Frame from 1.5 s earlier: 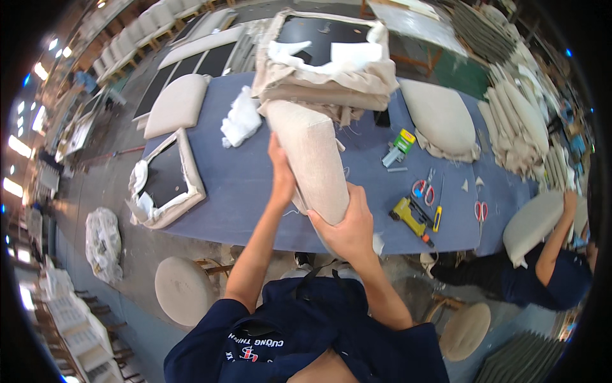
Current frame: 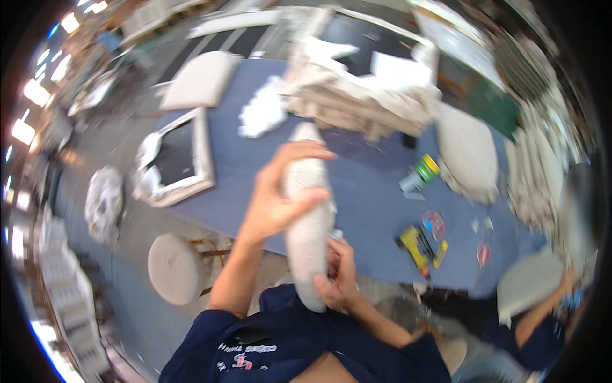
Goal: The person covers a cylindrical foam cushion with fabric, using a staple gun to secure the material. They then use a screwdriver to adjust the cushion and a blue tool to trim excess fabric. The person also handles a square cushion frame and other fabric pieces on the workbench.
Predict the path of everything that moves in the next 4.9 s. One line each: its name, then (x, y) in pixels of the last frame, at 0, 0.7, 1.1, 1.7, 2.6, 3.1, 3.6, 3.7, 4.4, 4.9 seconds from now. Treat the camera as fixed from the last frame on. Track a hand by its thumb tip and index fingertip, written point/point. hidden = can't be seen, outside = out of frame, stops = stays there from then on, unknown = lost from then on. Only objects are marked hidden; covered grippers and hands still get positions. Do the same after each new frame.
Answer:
beige upholstered seat cushion: (308, 218) (299, 221) (294, 221) (283, 218) (283, 211) (284, 208) (284, 212) (287, 213) (262, 220) (286, 205)
yellow pneumatic staple gun: (416, 247) (412, 235) (436, 185) (311, 204) (267, 214) (266, 211) (257, 222) (241, 221) (395, 232) (394, 243)
left hand: (326, 196)/(324, 157) (325, 209)/(318, 159) (305, 184)/(311, 154) (301, 188)/(301, 153) (298, 201)/(302, 149) (298, 198)/(301, 146) (309, 207)/(302, 149) (313, 202)/(302, 142) (219, 229)/(195, 187) (177, 187)/(184, 171)
right hand: (312, 272)/(326, 237) (410, 240)/(422, 226) (425, 193)/(430, 158) (371, 221)/(343, 152) (357, 236)/(313, 176) (353, 238)/(318, 181) (352, 249)/(319, 186) (357, 240)/(317, 176) (394, 238)/(397, 210) (372, 237)/(379, 215)

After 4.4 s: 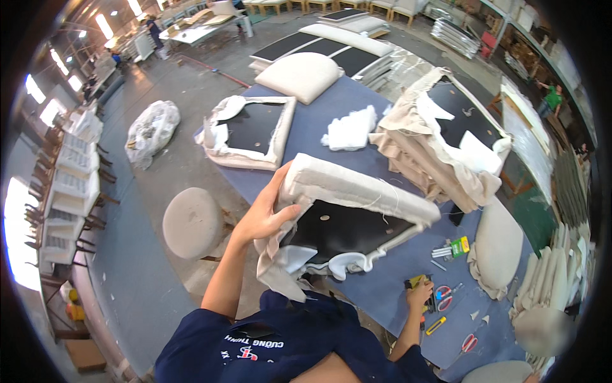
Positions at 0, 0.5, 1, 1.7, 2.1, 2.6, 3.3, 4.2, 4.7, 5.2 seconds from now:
beige upholstered seat cushion: (339, 220) (354, 219) (405, 242) (366, 238) (371, 235) (384, 227) (395, 225) (387, 226) stops
yellow pneumatic staple gun: (419, 289) (425, 293) (440, 303) (440, 303) (440, 303) (423, 286) (467, 275) (452, 255) (452, 258) (456, 262)
left hand: (299, 208)/(295, 161) (270, 152)/(280, 143) (388, 174)/(393, 149) (372, 145)/(407, 166) (418, 157)/(419, 188) (412, 214)/(427, 188) (416, 238)/(441, 179) (413, 237)/(445, 189) stops
right hand: (411, 296)/(426, 273) (403, 282)/(418, 267) (412, 262)/(456, 241) (352, 260)/(404, 229) (359, 273)/(399, 245) (413, 303)/(437, 283) (458, 281)/(473, 272) (462, 259)/(438, 215) (455, 265)/(437, 213) (456, 265)/(439, 215)

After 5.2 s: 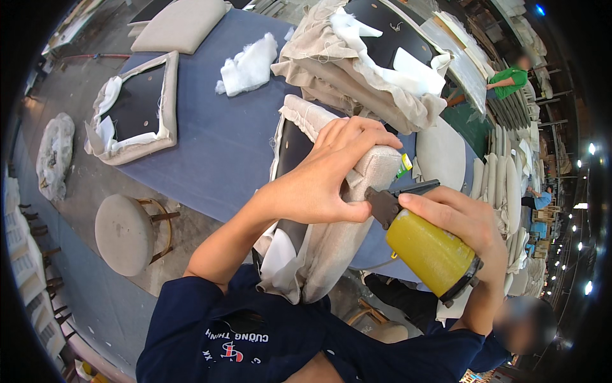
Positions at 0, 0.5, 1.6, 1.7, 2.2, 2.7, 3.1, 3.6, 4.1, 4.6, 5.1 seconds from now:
beige upholstered seat cushion: (323, 207) (329, 205) (261, 222) (258, 227) (219, 212) (243, 214) (273, 228) (278, 231) (267, 137) (250, 148) (271, 175)
yellow pneumatic staple gun: (428, 245) (423, 245) (377, 235) stops
left hand: (361, 212)/(394, 145) (362, 208)/(395, 143) (263, 208)/(213, 126) (249, 228)/(195, 146) (173, 264)/(144, 236) (168, 294)/(142, 244) (180, 291)/(167, 234) (206, 293)/(187, 234) (164, 95)/(174, 96) (135, 123)/(126, 109) (276, 177)/(248, 124)
right hand: (429, 251)/(401, 194) (419, 261)/(402, 195) (343, 213)/(350, 199) (324, 199)/(325, 189) (318, 153)/(289, 155) (368, 155)/(352, 140) (362, 190)/(364, 179) (388, 199)/(375, 183) (376, 129)/(359, 121) (364, 144)/(344, 132) (375, 198)/(360, 180)

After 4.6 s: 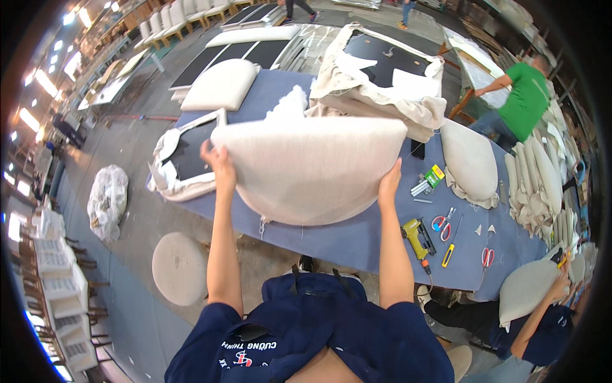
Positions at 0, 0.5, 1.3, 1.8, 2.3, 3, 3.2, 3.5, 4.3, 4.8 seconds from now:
beige upholstered seat cushion: (310, 168) (327, 183) (336, 181) (313, 186) (334, 195) (336, 203) (332, 208) (346, 194) (355, 191) (353, 197)
left hand: (222, 146)/(212, 138) (328, 175)/(305, 137) (204, 111)/(208, 98) (228, 145)/(237, 137) (254, 165)/(261, 159) (277, 202)/(288, 184) (280, 207)/(283, 193) (297, 202)/(297, 188) (331, 235)/(334, 235) (296, 198)/(301, 188)
right hand: (400, 157)/(385, 154) (417, 201)/(404, 190) (423, 205)/(409, 197) (364, 226)/(388, 201) (422, 234)/(419, 224) (411, 204)/(409, 198) (392, 219)/(388, 214) (398, 221)/(402, 212) (366, 244)/(366, 240) (399, 238)/(401, 235)

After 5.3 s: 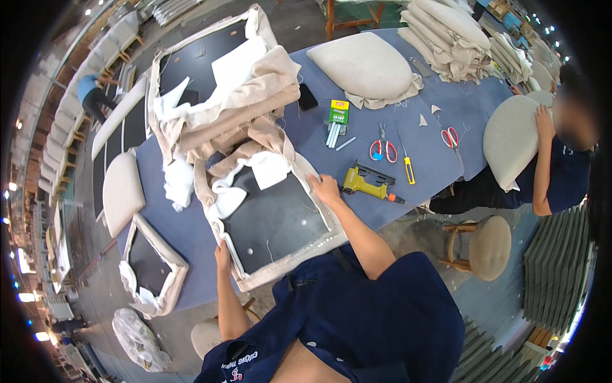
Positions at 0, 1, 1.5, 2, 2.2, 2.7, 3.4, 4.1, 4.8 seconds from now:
beige upholstered seat cushion: (270, 209) (318, 243) (299, 239) (374, 215) (389, 231) (389, 265) (344, 231) (349, 239) (349, 237)
left hand: (221, 229)/(230, 231) (208, 209)/(230, 189) (190, 177)/(238, 172) (414, 223)/(417, 209) (439, 280)/(449, 263) (308, 193)/(324, 190) (347, 262)/(327, 225) (345, 254)/(336, 220) (308, 234)/(314, 210)
right hand: (306, 173)/(318, 175) (430, 212)/(410, 207) (357, 248)/(325, 214) (402, 294)/(431, 257) (419, 297)/(441, 275) (424, 295)/(444, 277) (381, 258)/(396, 239) (357, 252)/(371, 234) (361, 245)/(376, 227)

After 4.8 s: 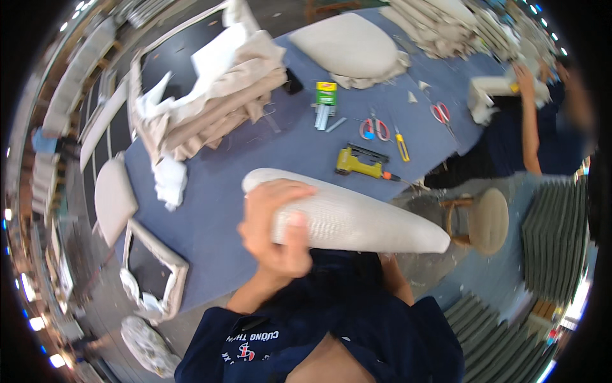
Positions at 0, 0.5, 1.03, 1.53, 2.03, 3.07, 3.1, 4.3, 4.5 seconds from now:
beige upholstered seat cushion: (342, 216) (275, 204) (261, 206) (253, 203) (250, 199) (274, 208) (277, 206) (306, 183) (307, 180)
left hand: (298, 214)/(301, 189) (140, 189)/(156, 175) (140, 199)/(153, 187) (137, 201)/(148, 190) (138, 203)/(149, 192) (148, 231)/(155, 211) (150, 233)/(156, 212) (240, 219)/(203, 190) (236, 218)/(201, 188)
right hand: (356, 225)/(368, 205) (335, 213)/(344, 186) (333, 208)/(339, 181) (345, 198)/(337, 171) (290, 228)/(297, 161) (360, 246)/(358, 188) (368, 237)/(368, 181) (445, 168)/(441, 142) (445, 170)/(441, 143)

